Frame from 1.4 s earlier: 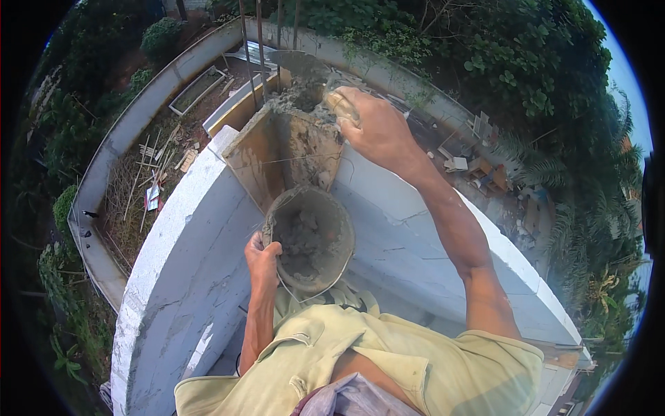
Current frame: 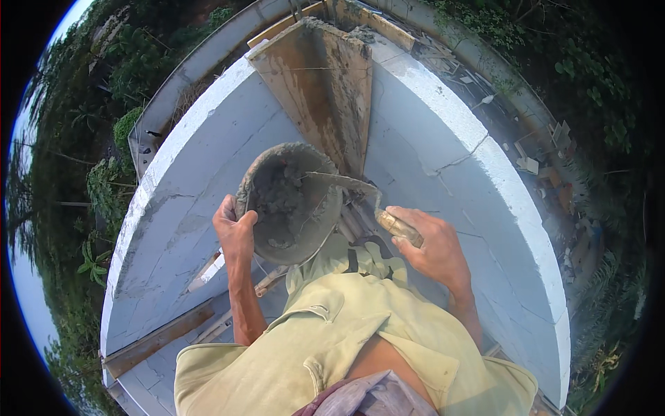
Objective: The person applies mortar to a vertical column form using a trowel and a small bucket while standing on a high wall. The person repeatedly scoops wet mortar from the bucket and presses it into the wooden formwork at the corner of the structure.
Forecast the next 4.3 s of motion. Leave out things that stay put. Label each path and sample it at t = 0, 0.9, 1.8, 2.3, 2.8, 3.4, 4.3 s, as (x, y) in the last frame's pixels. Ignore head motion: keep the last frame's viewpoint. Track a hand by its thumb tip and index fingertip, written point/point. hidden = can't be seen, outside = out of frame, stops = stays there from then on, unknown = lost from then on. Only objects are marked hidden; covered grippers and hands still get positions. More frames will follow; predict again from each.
small mortar-coated bucket: (289, 203) (260, 237) (315, 176) (296, 146) (299, 147) (326, 165) (342, 175)
trowel with wooden handle: (372, 196) (261, 227) (334, 214) (375, 40) (358, 53) (352, 144) (350, 176)
left hand: (251, 211)/(241, 214) (235, 251)/(230, 255) (280, 194)/(273, 190) (262, 161)/(255, 153) (267, 159)/(261, 154) (297, 169)/(293, 165) (314, 187)/(307, 190)
right hand: (399, 232)/(394, 203) (290, 242)/(275, 230) (358, 216)/(347, 213) (404, 67)/(395, 56) (393, 112)/(383, 72) (374, 187)/(361, 166) (366, 207)/(360, 184)

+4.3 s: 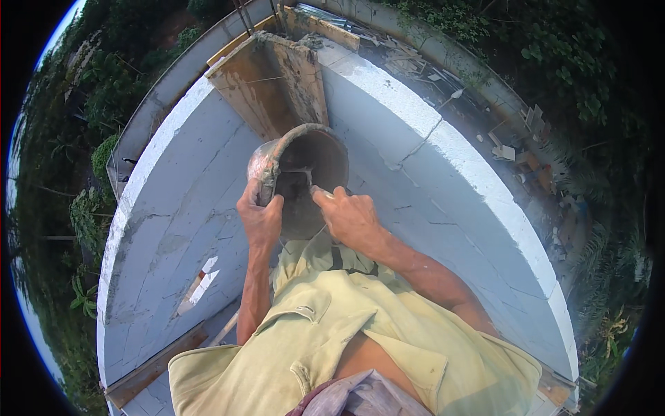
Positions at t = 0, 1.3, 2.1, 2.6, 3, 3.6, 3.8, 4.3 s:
small mortar-coated bucket: (299, 179) (263, 163) (269, 154) (275, 158) (268, 165) (268, 158) (278, 160) (273, 165)
trowel with wooden handle: (308, 179) (297, 31) (280, 177) (282, 158) (279, 149) (289, 171) (279, 160) (301, 186)
left hand: (275, 194)/(267, 197) (236, 177)/(229, 171) (241, 162)/(235, 158) (239, 169)/(235, 163) (229, 172)/(221, 169) (244, 170)/(235, 170) (246, 171)/(246, 165) (261, 187)/(248, 183)
right hand: (327, 206)/(319, 185) (306, 55)/(318, 44) (303, 201)/(294, 181) (300, 191)/(295, 171) (301, 193)/(292, 177) (308, 201)/(299, 181) (303, 201)/(293, 185) (307, 197)/(311, 180)

